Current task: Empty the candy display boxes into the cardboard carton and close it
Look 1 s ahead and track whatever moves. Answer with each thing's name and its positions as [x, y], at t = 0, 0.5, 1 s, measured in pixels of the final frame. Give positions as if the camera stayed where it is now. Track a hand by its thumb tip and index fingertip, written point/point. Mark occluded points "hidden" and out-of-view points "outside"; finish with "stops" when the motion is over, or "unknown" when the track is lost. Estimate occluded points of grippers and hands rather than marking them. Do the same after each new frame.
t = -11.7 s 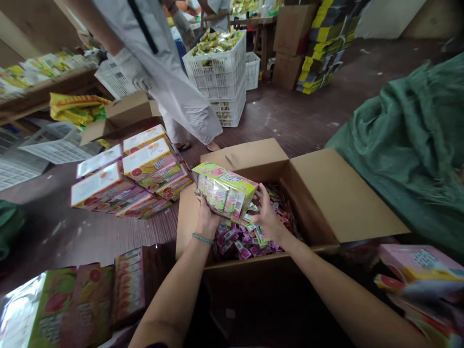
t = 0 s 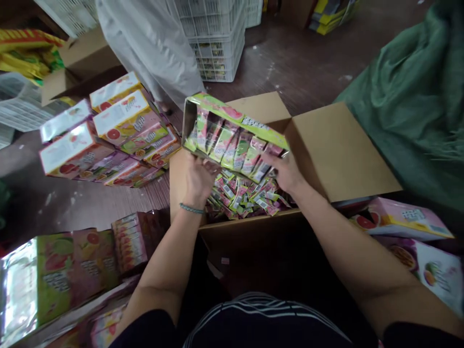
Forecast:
green guava candy display box: [233, 137] [249, 150] [186, 130]
left hand: [185, 151]/[206, 151] [182, 152]/[210, 145] [145, 154]/[155, 146]

